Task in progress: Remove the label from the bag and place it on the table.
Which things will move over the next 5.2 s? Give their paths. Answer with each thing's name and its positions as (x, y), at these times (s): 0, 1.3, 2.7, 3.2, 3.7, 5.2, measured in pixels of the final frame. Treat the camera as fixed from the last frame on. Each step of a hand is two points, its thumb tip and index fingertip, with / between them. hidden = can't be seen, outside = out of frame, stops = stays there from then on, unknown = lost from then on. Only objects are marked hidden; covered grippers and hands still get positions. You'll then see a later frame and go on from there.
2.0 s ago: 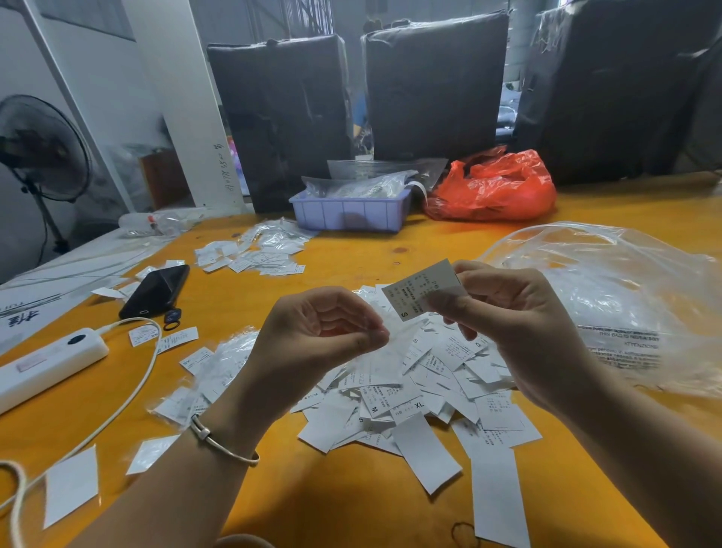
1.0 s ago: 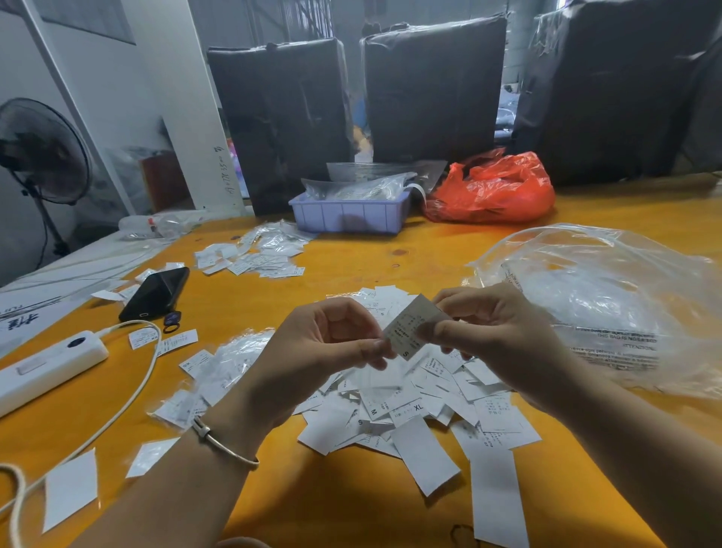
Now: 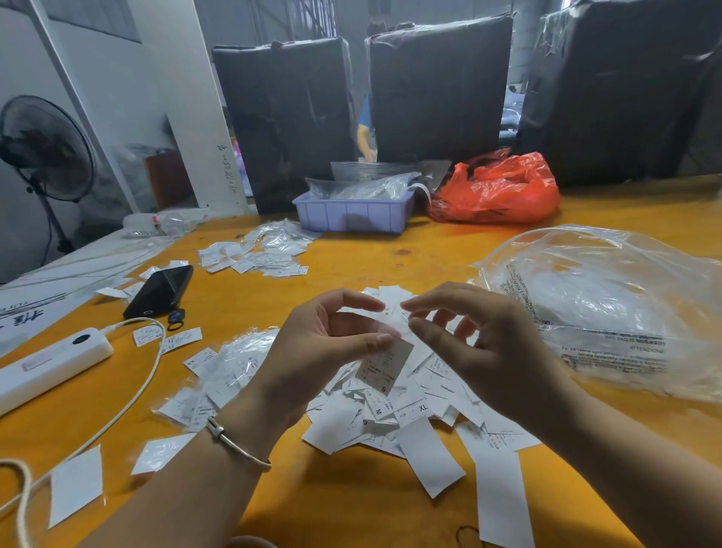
white printed label: (385, 362) (259, 365) hidden hidden hidden hidden
small clear plastic sleeve: (384, 362) (266, 363) hidden hidden hidden hidden
small clear plastic sleeve: hidden hidden (549, 281) (479, 288) (397, 324) (363, 310)
left hand: (394, 337)/(384, 304) (258, 351)/(257, 335) (345, 334)/(344, 331) (369, 331)/(365, 316) (383, 346)/(389, 357) (366, 324)/(371, 328)
right hand: (413, 323)/(402, 305) (558, 278)/(551, 277) (554, 273)/(560, 257) (494, 261)/(497, 243) (425, 315)/(415, 303) (417, 352)/(429, 332)

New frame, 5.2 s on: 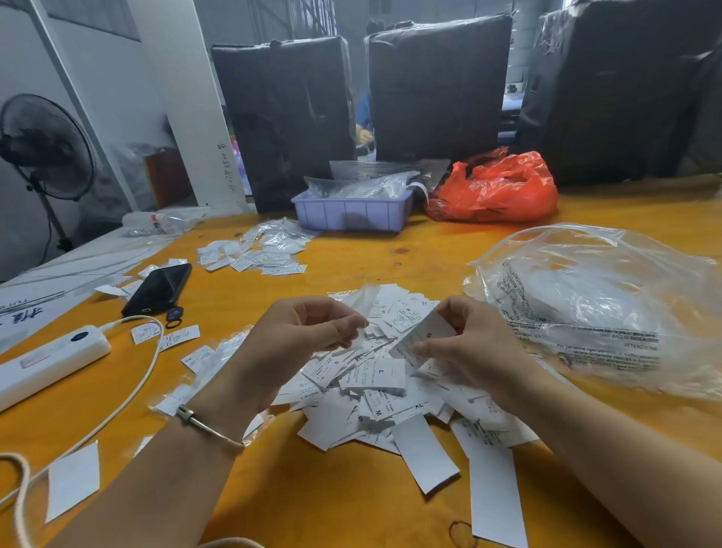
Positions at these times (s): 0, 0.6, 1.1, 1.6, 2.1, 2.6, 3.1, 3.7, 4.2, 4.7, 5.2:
white size S label: (424, 337) (403, 334) (402, 334) (460, 269) (447, 275) (437, 291) (424, 323) (391, 316) (364, 340) (361, 353) (260, 360)
small clear plastic sleeve: (359, 307) (358, 327) (382, 368) (387, 322) (389, 318) (387, 325) (385, 360) (371, 345) (362, 343) (361, 354) (267, 358)
left hand: (361, 322)/(367, 326) (364, 324)/(364, 318) (393, 385)/(388, 382) (379, 342)/(371, 339) (378, 339)/(373, 329) (382, 344)/(377, 333) (390, 342)/(388, 342) (378, 326)/(383, 322) (382, 330)/(380, 325) (380, 335)/(382, 339) (280, 342)/(276, 334)
right hand: (413, 350)/(425, 330) (381, 341)/(380, 342) (389, 335)/(389, 342) (449, 272)/(444, 226) (431, 282)/(454, 216) (424, 296)/(431, 256) (411, 327)/(400, 294) (423, 304)/(424, 283) (403, 324)/(391, 317) (399, 339)/(391, 322) (549, 299)/(555, 281)

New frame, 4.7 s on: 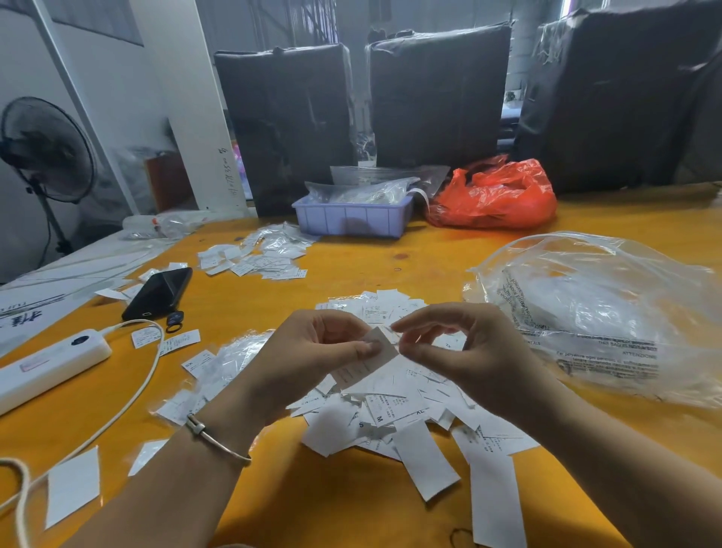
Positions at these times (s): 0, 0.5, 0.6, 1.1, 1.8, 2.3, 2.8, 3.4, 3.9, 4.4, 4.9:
white size S label: (363, 359) (261, 366) (260, 371) (254, 376) hidden hidden hidden hidden hidden hidden hidden
small clear plastic sleeve: (363, 360) (268, 363) (267, 368) (261, 371) hidden hidden hidden hidden hidden hidden hidden
white size L label: (376, 382) (376, 382) (376, 382) (376, 382) (376, 382) (376, 382) (376, 382) (378, 383) (435, 289) (413, 299) (395, 310)
small clear plastic sleeve: hidden hidden hidden hidden (485, 274) (406, 352) (362, 313) (363, 318) (379, 322) (384, 335) (383, 337)
left hand: (381, 341)/(384, 345) (281, 347)/(277, 339) (277, 355)/(273, 342) (272, 335)/(268, 324) (344, 325)/(345, 325) (394, 352)/(400, 344) (370, 329)/(356, 327) (363, 323)/(363, 325) (373, 330)/(372, 331) (380, 344)/(380, 335) (375, 330)/(385, 323)
right hand: (401, 345)/(393, 329) (549, 306)/(554, 288) (547, 312)/(559, 297) (574, 313)/(569, 315) (499, 263)/(503, 265) (414, 342)/(415, 308) (408, 354)/(407, 331) (378, 395)/(387, 371) (450, 276)/(452, 282) (436, 290)/(435, 290) (386, 348)/(388, 332)

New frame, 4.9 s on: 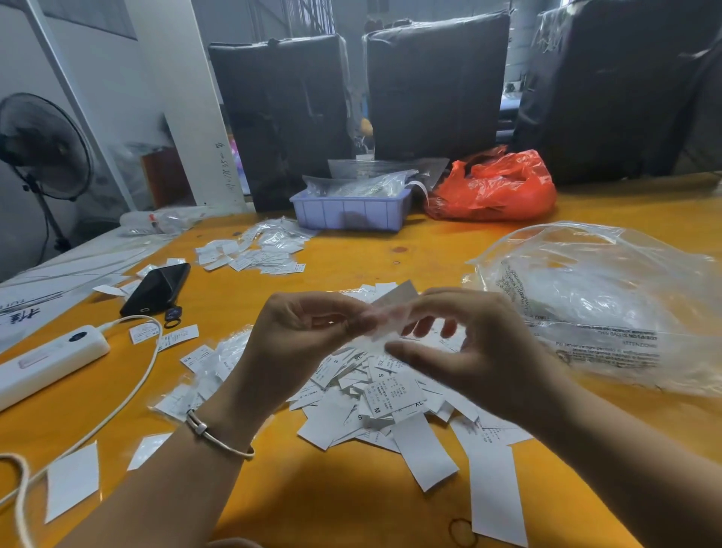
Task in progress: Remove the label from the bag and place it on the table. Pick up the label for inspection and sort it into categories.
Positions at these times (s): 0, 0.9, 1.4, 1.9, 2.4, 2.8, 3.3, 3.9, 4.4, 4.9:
white size L label: (391, 301) (418, 281) (425, 283) (417, 300) (425, 310) (409, 329) (385, 335) (375, 357) (292, 344) (257, 367)
small clear plastic sleeve: (380, 329) (381, 348) (382, 353) (382, 365) (387, 376) (385, 376) (378, 350) (374, 358) (291, 345) (267, 363)
left hand: (372, 322)/(382, 315) (389, 347)/(386, 334) (388, 346)/(385, 334) (389, 345)/(386, 343) (388, 327)/(403, 342) (397, 334)/(407, 341) (392, 329)/(402, 331) (387, 319)/(398, 328) (312, 303)/(313, 315) (277, 334)/(276, 336)
right hand: (384, 340)/(385, 324) (435, 293)/(416, 286) (453, 285)/(440, 237) (443, 295)/(420, 261) (441, 299)/(428, 261) (422, 323)/(407, 291) (411, 317)/(402, 282) (393, 334)/(387, 294) (534, 268)/(537, 263) (512, 307)/(539, 298)

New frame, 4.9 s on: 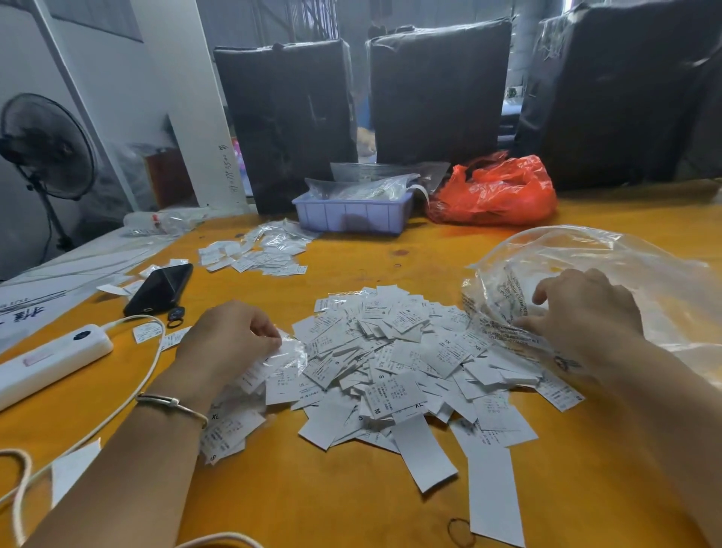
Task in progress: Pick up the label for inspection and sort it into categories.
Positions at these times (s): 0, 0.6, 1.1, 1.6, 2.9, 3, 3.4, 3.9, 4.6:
white size M label: (393, 397) (393, 397) (393, 397) (393, 397) (398, 400) (400, 397) (452, 288) (425, 307) (416, 330)
small clear plastic sleeve: hidden hidden (399, 330) (390, 327) (366, 313) (366, 313) (376, 319) (380, 321) (385, 352)
left hand: (279, 335)/(278, 337) (334, 323)/(329, 313) (400, 346)/(402, 323) (392, 347)/(383, 362) (360, 315)/(357, 324) (363, 315)/(359, 325) (377, 328)/(374, 330) (382, 333)/(378, 328) (389, 340)/(389, 339)
right hand: (512, 311)/(539, 302) (573, 276)/(561, 273) (415, 314)/(415, 316) (406, 334)/(406, 308) (394, 412)/(403, 381) (399, 402)/(405, 377) (444, 288)/(451, 287) (412, 308)/(419, 309) (404, 331)/(404, 330)

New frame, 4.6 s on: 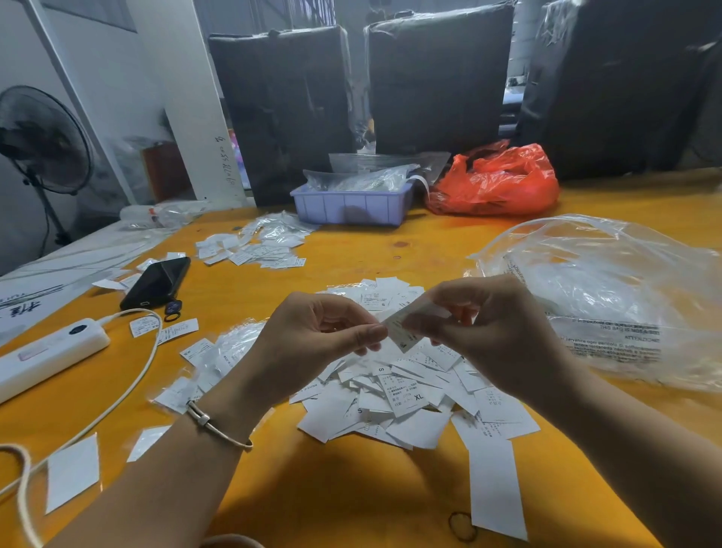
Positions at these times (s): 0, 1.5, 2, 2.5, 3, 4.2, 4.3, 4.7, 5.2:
white size M label: (415, 321) (314, 336) (249, 364) hidden hidden hidden hidden hidden hidden
small clear plastic sleeve: (384, 343) (313, 338) (255, 361) hidden hidden hidden hidden hidden hidden
white size XL label: hidden hidden hidden hidden (445, 358) (388, 333) (382, 338) (367, 324) (386, 360)
left hand: (388, 332)/(387, 331) (320, 313)/(326, 315) (269, 346)/(271, 342) (340, 314)/(340, 314) (384, 357)/(390, 357) (384, 312)/(399, 339) (385, 325)/(390, 334) (379, 325)/(386, 319) (393, 369)/(393, 367)
right hand: (403, 322)/(403, 321) (421, 311)/(411, 297) (426, 359)/(428, 317) (427, 359)/(426, 328) (427, 364)/(445, 349) (403, 335)/(404, 339) (405, 340)/(393, 342) (532, 294)/(548, 279) (577, 301)/(568, 299)

